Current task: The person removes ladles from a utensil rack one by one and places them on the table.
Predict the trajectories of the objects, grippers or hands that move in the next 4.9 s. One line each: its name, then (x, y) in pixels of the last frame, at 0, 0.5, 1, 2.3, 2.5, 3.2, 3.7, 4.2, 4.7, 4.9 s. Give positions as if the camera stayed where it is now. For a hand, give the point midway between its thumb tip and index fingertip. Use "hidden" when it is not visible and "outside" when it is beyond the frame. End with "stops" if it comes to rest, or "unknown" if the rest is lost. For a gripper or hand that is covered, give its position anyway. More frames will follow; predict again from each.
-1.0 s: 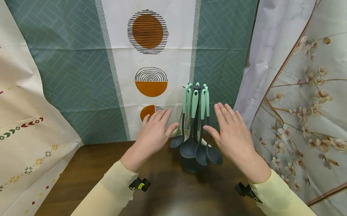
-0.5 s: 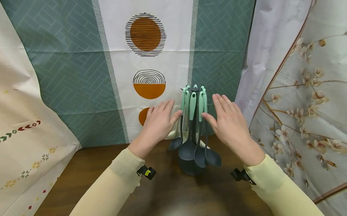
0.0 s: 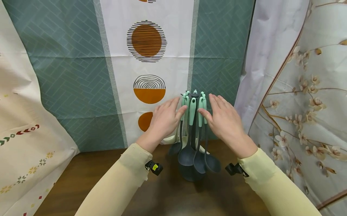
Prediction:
dark utensil rack with hanging ladles: (194, 137) (193, 136) (194, 136) (206, 146) stops
dark gray spatula with mint handle: (181, 128) (181, 128) (182, 128) (193, 135) stops
left hand: (181, 102) (184, 98) (185, 103) (199, 104) (197, 106) (191, 119) (189, 131) (191, 140) (192, 142) (192, 143)
right hand: (204, 102) (201, 98) (201, 97) (216, 105) (219, 102) (209, 102) (201, 104) stops

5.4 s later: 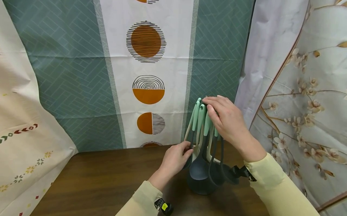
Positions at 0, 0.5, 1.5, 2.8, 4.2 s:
dark gray spatula with mint handle: (193, 134) (191, 135) (187, 137) (180, 138) (155, 146)
left hand: (191, 150) (189, 151) (183, 153) (177, 153) (154, 162)

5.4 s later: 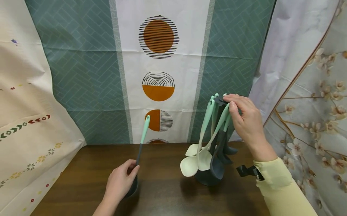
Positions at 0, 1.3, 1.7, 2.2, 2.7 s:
dark gray spatula with mint handle: (140, 152) (119, 160) (109, 162) (98, 167) hidden
white ladle with mint handle: (201, 139) (203, 143) (204, 144) (206, 150) (204, 148)
left hand: (137, 166) (116, 175) (105, 176) (94, 180) unknown
right hand: (227, 99) (218, 100) stops

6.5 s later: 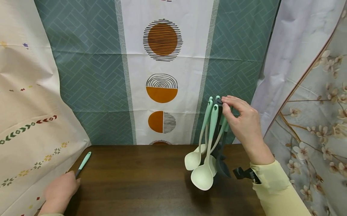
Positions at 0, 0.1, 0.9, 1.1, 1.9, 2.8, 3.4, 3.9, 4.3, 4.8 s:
dark gray spatula with mint handle: (77, 175) (76, 175) (71, 180) stops

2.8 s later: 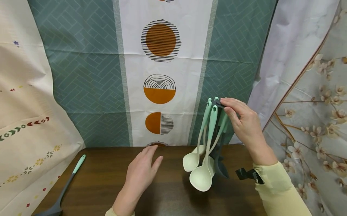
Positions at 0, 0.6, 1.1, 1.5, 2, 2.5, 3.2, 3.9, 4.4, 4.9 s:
left hand: (158, 152) (172, 152) (182, 152) (189, 152) (196, 153) (200, 154) (202, 160) (201, 161) stops

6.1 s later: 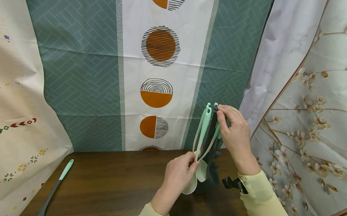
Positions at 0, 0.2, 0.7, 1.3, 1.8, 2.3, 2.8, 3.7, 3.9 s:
white ladle with mint handle: (198, 151) (197, 151) (196, 150) (193, 149) (192, 147) (188, 148) (178, 149) (162, 151) (159, 152)
left hand: (196, 163) (196, 162) (193, 162) (191, 161) (190, 160) (186, 160) (176, 161) (160, 162) (157, 163)

